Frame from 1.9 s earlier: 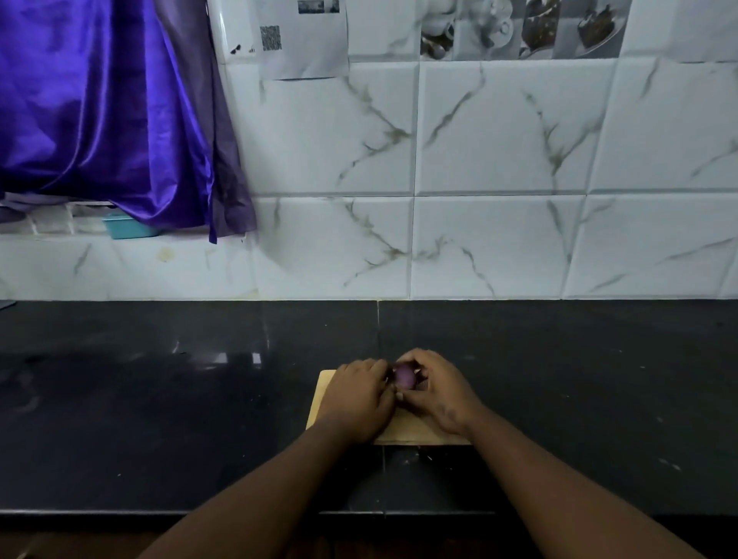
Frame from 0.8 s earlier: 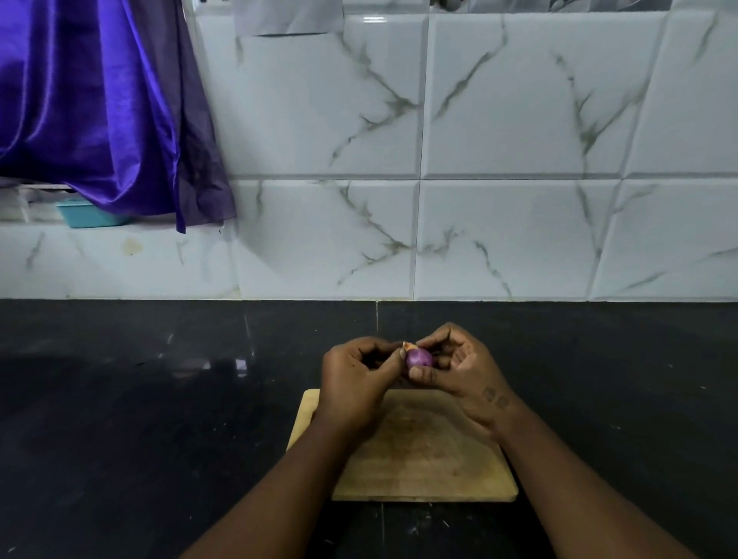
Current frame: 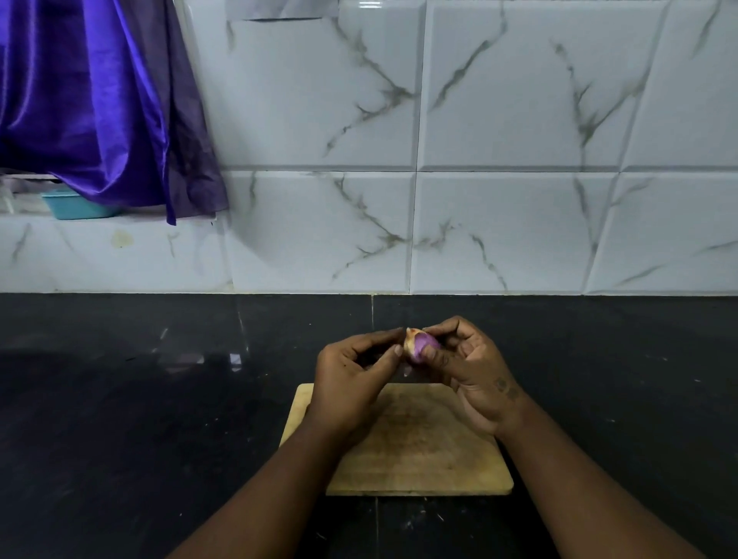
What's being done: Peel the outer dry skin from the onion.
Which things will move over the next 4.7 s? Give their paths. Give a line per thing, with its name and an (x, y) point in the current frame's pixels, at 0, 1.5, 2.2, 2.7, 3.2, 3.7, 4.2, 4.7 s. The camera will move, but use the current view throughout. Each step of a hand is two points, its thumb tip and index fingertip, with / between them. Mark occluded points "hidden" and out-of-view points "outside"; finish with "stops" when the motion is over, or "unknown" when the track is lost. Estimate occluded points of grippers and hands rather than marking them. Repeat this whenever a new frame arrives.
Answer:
small red onion: (422, 346) (431, 336) (419, 355) (413, 362) (421, 359) stops
left hand: (398, 355)/(401, 330) (424, 394)/(427, 392) (396, 353)/(399, 338) (392, 354)/(394, 349) (398, 356)/(401, 349) (387, 354)/(394, 358) (388, 348)/(395, 350) (386, 344)/(397, 351)
right hand: (418, 355)/(424, 337) (444, 332)/(434, 317) (410, 381)/(412, 342) (402, 379)/(406, 354) (398, 375)/(419, 352) (402, 369)/(411, 355) (403, 366)/(412, 351) (401, 372)/(409, 343)

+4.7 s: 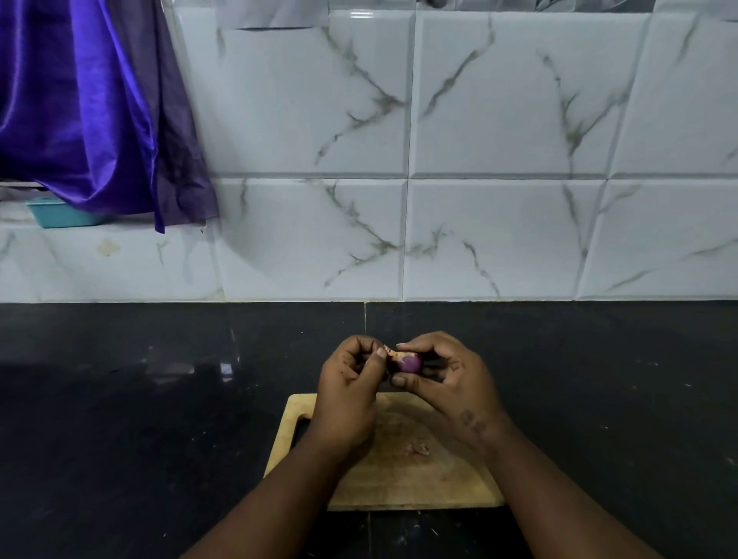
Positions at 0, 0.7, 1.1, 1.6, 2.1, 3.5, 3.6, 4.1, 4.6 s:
small red onion: (409, 363) (408, 363) (411, 364) (418, 368) (421, 364) (434, 366) (439, 358) (425, 364) (407, 379)
left hand: (378, 353)/(389, 360) (383, 360)/(385, 343) (381, 361)/(393, 350) (385, 366)/(398, 361) (393, 367)/(394, 337) (404, 380)/(425, 368) (406, 386)/(427, 386) (407, 391)/(402, 406) (396, 372)/(396, 364)
right hand: (393, 381)/(401, 352) (392, 380)/(402, 350) (396, 381)/(407, 354) (408, 384)/(413, 359) (409, 376)/(416, 364) (429, 345)/(424, 356) (437, 339)/(433, 351) (430, 347)/(421, 355) (407, 376)/(402, 366)

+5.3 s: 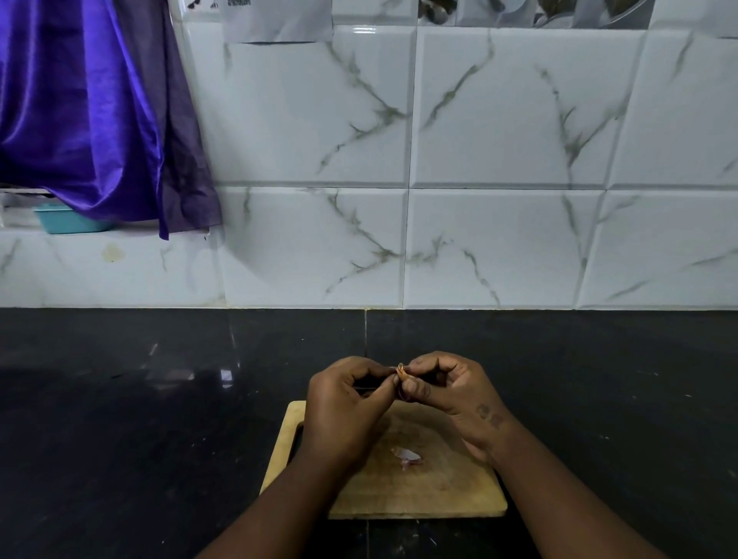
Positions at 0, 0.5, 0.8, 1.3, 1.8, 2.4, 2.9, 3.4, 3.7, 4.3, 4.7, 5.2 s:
small red onion: (406, 386) (402, 387) (401, 385) (404, 384) (400, 385) (402, 377) (411, 374) (406, 379) (406, 385) (417, 376) (429, 374) (419, 389)
left hand: (393, 379)/(397, 374) (389, 380)/(393, 378) (390, 380)/(394, 376) (394, 375)/(396, 367) (389, 374)/(392, 367) (380, 367)/(387, 360) (383, 367)/(393, 361) (389, 373)/(393, 363) (386, 374)/(392, 366) (396, 373)/(404, 368) (397, 374)/(406, 371) (413, 387)/(411, 364)
right hand: (405, 389)/(406, 374) (398, 391)/(404, 378) (401, 387)/(403, 378) (406, 375)/(403, 372) (402, 376)/(403, 374) (407, 365)/(407, 369) (417, 357)/(413, 370) (408, 365)/(411, 373) (406, 370)/(396, 359) (418, 358)/(409, 356) (428, 353)/(417, 353) (409, 365)/(409, 373)

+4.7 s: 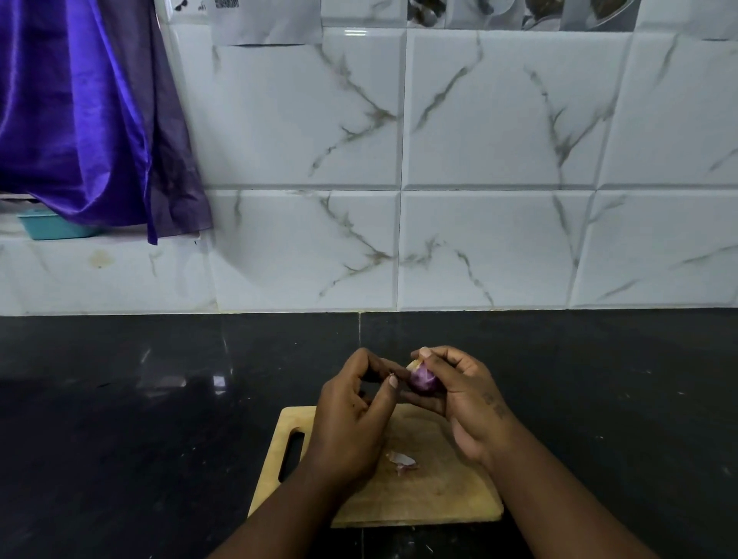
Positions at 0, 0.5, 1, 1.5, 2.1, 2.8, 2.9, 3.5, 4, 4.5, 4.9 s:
small red onion: (423, 377) (414, 393) (427, 381) (426, 377) (416, 380) (402, 391) (403, 389) (403, 387) (406, 380) stops
left hand: (390, 378)/(400, 375) (407, 391)/(405, 368) (415, 412)/(421, 408) (424, 425)/(419, 446) (395, 397)/(404, 398) (382, 384)/(390, 385) (385, 380)/(393, 381) (395, 382)/(395, 379) (385, 377)/(393, 370) (376, 376)/(382, 380) (381, 389)/(377, 394)
right hand: (422, 356)/(411, 356) (403, 368)/(403, 376) (424, 354)/(414, 369) (429, 351)/(417, 361) (421, 358)/(408, 362) (399, 382)/(395, 374) (404, 379)/(396, 372) (403, 378)/(398, 372) (406, 370)/(402, 367) (402, 375)/(402, 364) (412, 367)/(402, 357)

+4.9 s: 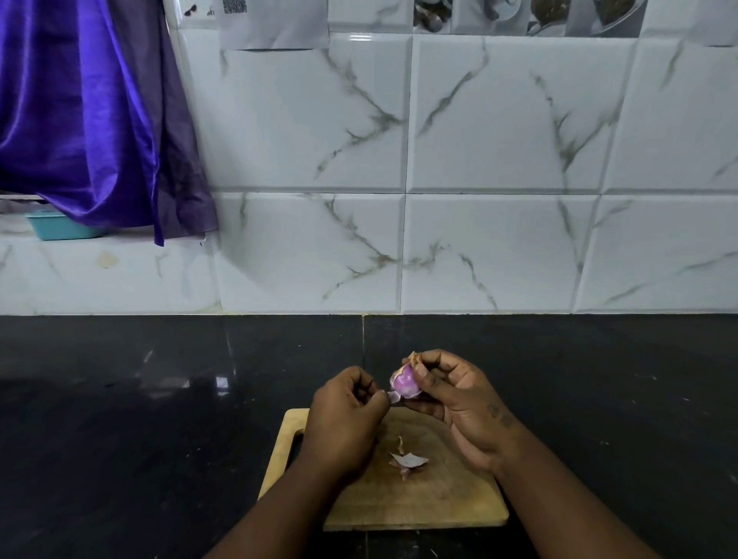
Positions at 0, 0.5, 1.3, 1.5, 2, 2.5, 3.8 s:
left hand: (385, 393)/(381, 397) (395, 405)/(394, 430) (392, 386)/(399, 387) (390, 387)/(394, 385) (381, 381)/(389, 386) (371, 376)/(383, 387) (391, 377)/(393, 360)
right hand: (417, 370)/(406, 361) (423, 368)/(410, 359) (414, 377)/(400, 367) (410, 381)/(399, 366) (409, 380)/(400, 367) (400, 395)/(404, 368) (408, 387)/(397, 364)

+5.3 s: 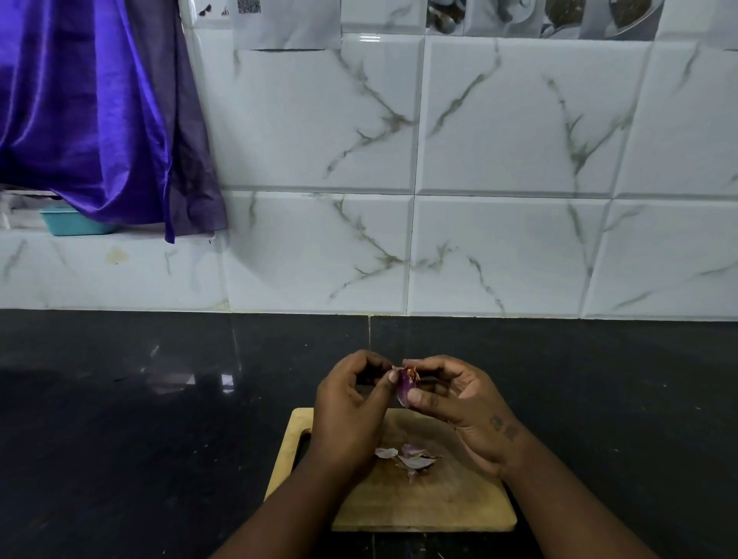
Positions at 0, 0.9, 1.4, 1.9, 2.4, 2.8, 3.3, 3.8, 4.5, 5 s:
left hand: (392, 373)/(398, 374) (399, 379)/(394, 396) (392, 379)/(402, 387) (369, 371)/(378, 378) (392, 400)/(394, 394) (399, 391)/(402, 379) (375, 389)/(395, 389) (405, 386)/(407, 374) (387, 386)/(391, 381) (392, 407)/(398, 428)
right hand: (413, 399)/(409, 366) (427, 383)/(408, 365) (407, 403)/(409, 384) (406, 393)/(411, 375) (413, 389)/(420, 374) (409, 402)/(417, 382) (418, 385)/(413, 364) (413, 392)/(408, 369) (420, 382)/(413, 360) (415, 392)/(413, 365)

